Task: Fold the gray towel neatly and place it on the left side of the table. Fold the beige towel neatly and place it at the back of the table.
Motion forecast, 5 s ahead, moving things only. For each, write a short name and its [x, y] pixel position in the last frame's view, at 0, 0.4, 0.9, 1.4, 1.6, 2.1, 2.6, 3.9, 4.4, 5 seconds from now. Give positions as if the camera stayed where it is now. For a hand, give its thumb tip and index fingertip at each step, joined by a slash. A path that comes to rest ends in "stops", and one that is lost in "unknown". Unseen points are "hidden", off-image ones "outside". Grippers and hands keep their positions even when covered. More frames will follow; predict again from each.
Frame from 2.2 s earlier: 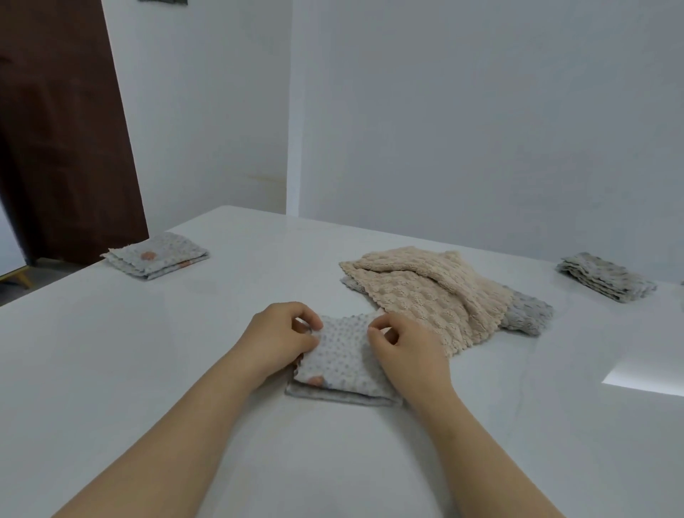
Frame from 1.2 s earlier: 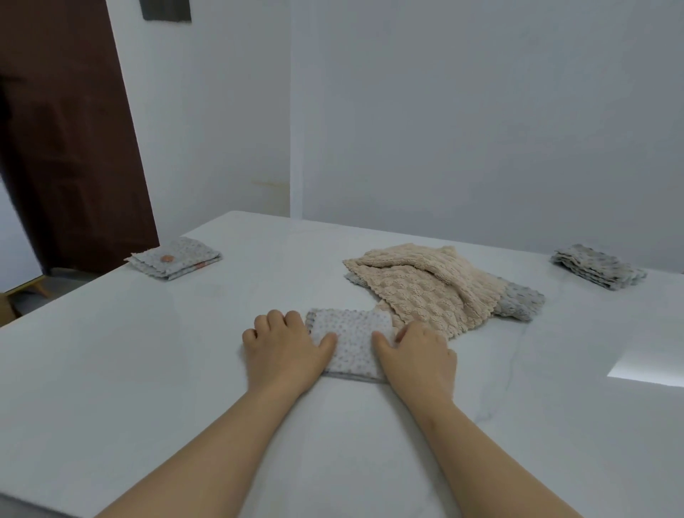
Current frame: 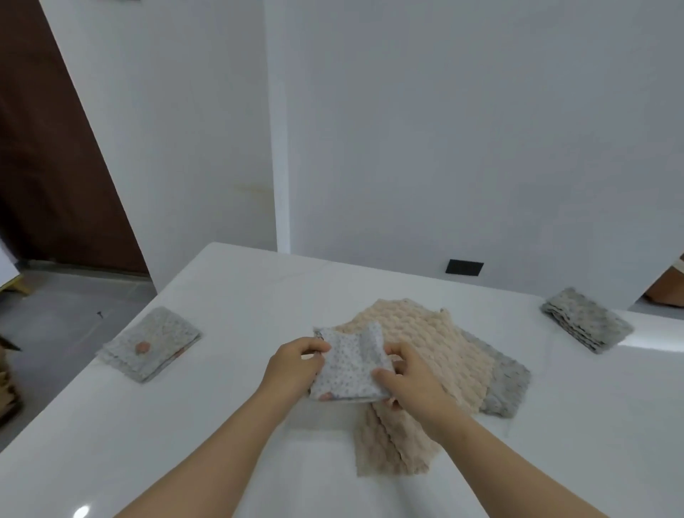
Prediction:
light gray speckled towel: [351, 364] [409, 310] [438, 286] [444, 289] stops
beige textured towel: [411, 363] [411, 363] [411, 363] [411, 363] [411, 363] [411, 363] [411, 363] [403, 358] [403, 355] [399, 392]
left hand: [319, 355]/[332, 348] [387, 302]/[390, 297] [425, 283]/[422, 276] [432, 296]/[420, 280] [426, 298]/[423, 288] [398, 360]/[400, 344] [376, 477]/[381, 451] [367, 428]/[371, 407] [374, 391]/[385, 381] [359, 441]/[371, 430]
right hand: [370, 368]/[374, 352] [436, 308]/[433, 296] [465, 288]/[460, 278] [471, 295]/[474, 292] [470, 303]/[469, 297] [445, 374]/[439, 367] [438, 490]/[429, 471] [416, 443]/[413, 441] [419, 453]/[408, 426] [433, 494]/[425, 500]

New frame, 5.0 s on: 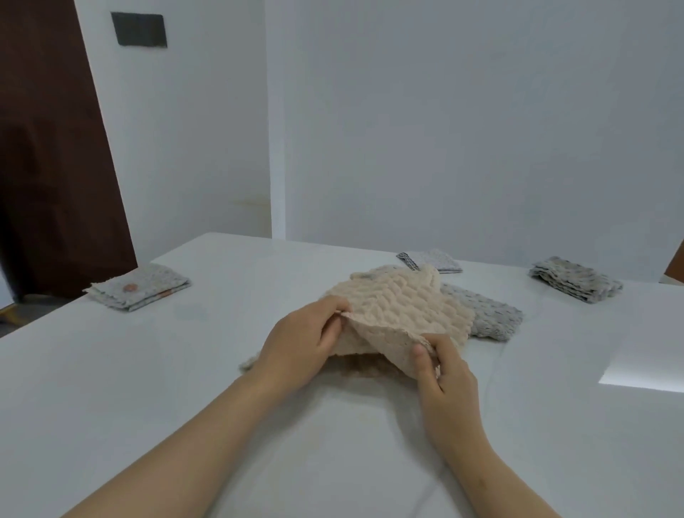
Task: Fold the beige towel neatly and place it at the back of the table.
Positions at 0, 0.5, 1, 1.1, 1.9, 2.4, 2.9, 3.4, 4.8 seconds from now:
beige textured towel: [387, 320] [371, 345] [356, 366] [355, 374] [350, 394] [341, 384] [331, 380] [336, 380] [333, 367]
left hand: [340, 312]/[352, 307] [319, 369]/[316, 344] [306, 328]/[309, 345] [302, 327]/[307, 333] [283, 337]/[286, 321] [262, 319]/[278, 306] [272, 323]/[278, 327] [320, 406]/[305, 392] [234, 316]/[242, 316]
right hand: [416, 346]/[408, 354] [426, 340]/[422, 349] [425, 347]/[418, 352] [433, 355]/[425, 360] [424, 359]/[423, 339] [430, 349]/[408, 324] [390, 339]/[391, 339] [379, 355]/[381, 357] [412, 332]/[406, 328]

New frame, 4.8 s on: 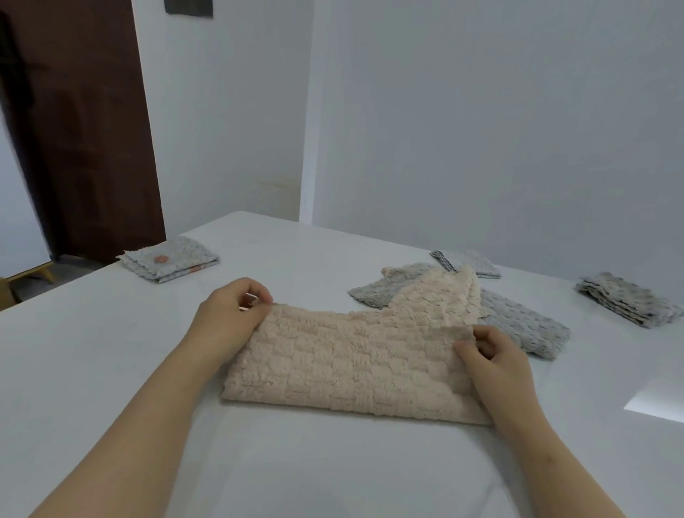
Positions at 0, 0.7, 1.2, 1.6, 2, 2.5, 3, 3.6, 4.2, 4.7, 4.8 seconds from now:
beige textured towel: [358, 363] [352, 355] [350, 352] [353, 345] [357, 327] [360, 385] [358, 382] [360, 378] [359, 365] stops
left hand: [266, 301]/[274, 302] [275, 315]/[266, 292] [278, 294]/[272, 292] [277, 284]/[267, 281] [266, 272]/[257, 273] [272, 318]/[265, 323] [270, 312]/[267, 320] [276, 312]/[275, 318] [263, 295]/[270, 303] [282, 317]/[281, 302] [276, 325]/[283, 311]
right hand: [455, 339]/[449, 335] [431, 323]/[430, 321] [429, 336]/[425, 324] [441, 318]/[444, 321] [454, 302]/[458, 303] [444, 350]/[461, 351] [445, 329]/[442, 338] [440, 331]/[440, 331] [453, 317]/[455, 314] [440, 326]/[453, 306] [437, 339]/[449, 312]

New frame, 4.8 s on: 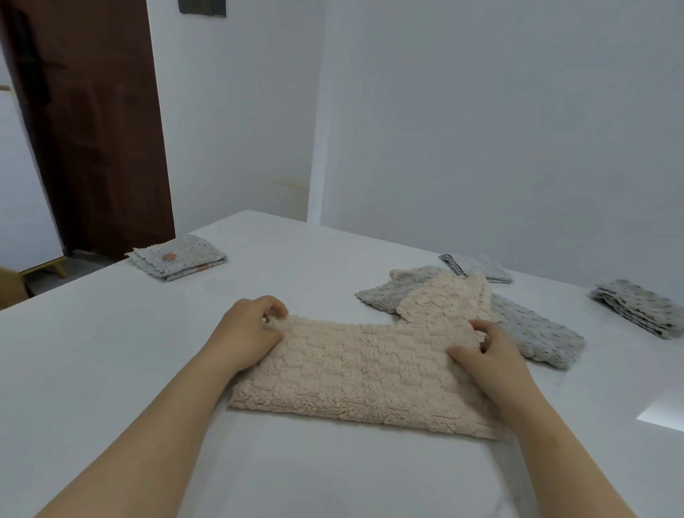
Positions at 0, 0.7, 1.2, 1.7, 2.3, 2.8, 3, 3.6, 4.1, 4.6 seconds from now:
beige textured towel: [368, 375] [376, 366] [376, 364] [373, 363] [310, 363] [310, 351] [307, 353] [314, 356] [304, 353] [305, 355]
left hand: [282, 327]/[290, 312] [373, 365]/[360, 326] [393, 371]/[387, 326] [386, 386]/[384, 343] [289, 280]/[301, 289] [288, 331]/[295, 315] [277, 343]/[287, 326] [302, 334]/[302, 309] [264, 316]/[259, 307] [292, 368]/[281, 331]
right hand: [447, 345]/[459, 318] [439, 367]/[455, 312] [447, 353]/[444, 305] [440, 335]/[431, 301] [315, 299]/[325, 263] [358, 318]/[351, 309] [344, 329]/[338, 325] [325, 348]/[327, 319] [331, 345]/[333, 328] [332, 356]/[336, 333]

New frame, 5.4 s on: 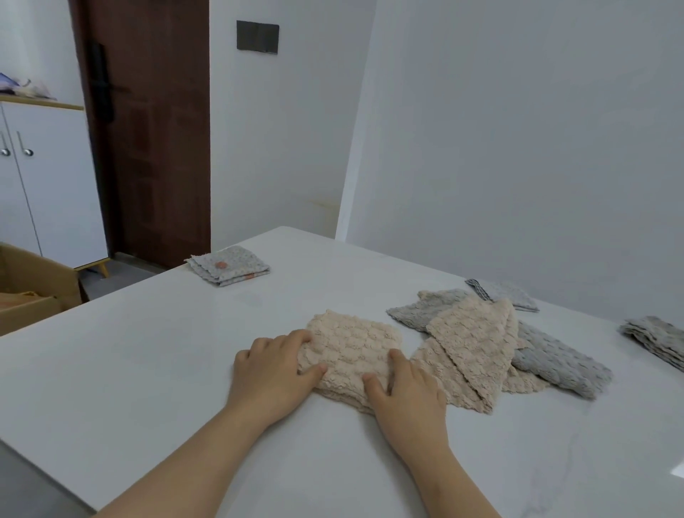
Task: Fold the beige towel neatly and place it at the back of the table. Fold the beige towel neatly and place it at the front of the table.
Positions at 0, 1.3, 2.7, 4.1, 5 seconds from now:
beige textured towel: [348, 357] [342, 347] [378, 239] [390, 260] [390, 260]
left hand: [325, 353]/[315, 330] [318, 334]/[324, 315] [355, 236]/[365, 225] [399, 284]/[407, 281] [398, 378]/[404, 372]
right hand: [369, 364]/[387, 339] [372, 363]/[367, 341] [402, 248]/[402, 231] [436, 281]/[430, 275] [460, 403]/[450, 400]

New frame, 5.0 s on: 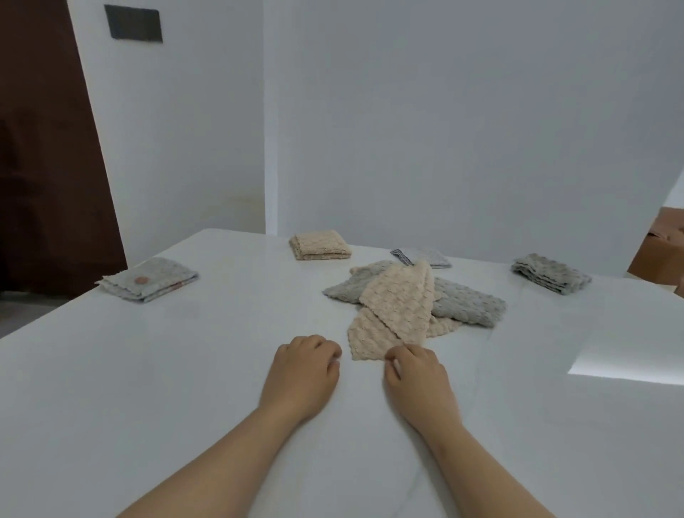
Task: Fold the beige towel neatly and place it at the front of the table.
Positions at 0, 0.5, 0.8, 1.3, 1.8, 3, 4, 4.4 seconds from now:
beige textured towel: [398, 307] [395, 306] [395, 306] [396, 304] [396, 304] [391, 325] [391, 329] [395, 345]
left hand: [336, 347]/[343, 341] [355, 348]/[347, 340] [379, 345]/[369, 322] [358, 329]/[358, 330] [363, 335]/[362, 340] [317, 326]/[321, 326] [442, 357]/[456, 356] [387, 346]/[380, 306]
right hand: [391, 355]/[384, 355] [412, 347]/[409, 326] [408, 342]/[407, 327] [418, 332]/[414, 337] [422, 324]/[426, 325] [398, 357]/[386, 351] [477, 316]/[475, 315] [423, 348]/[419, 341]

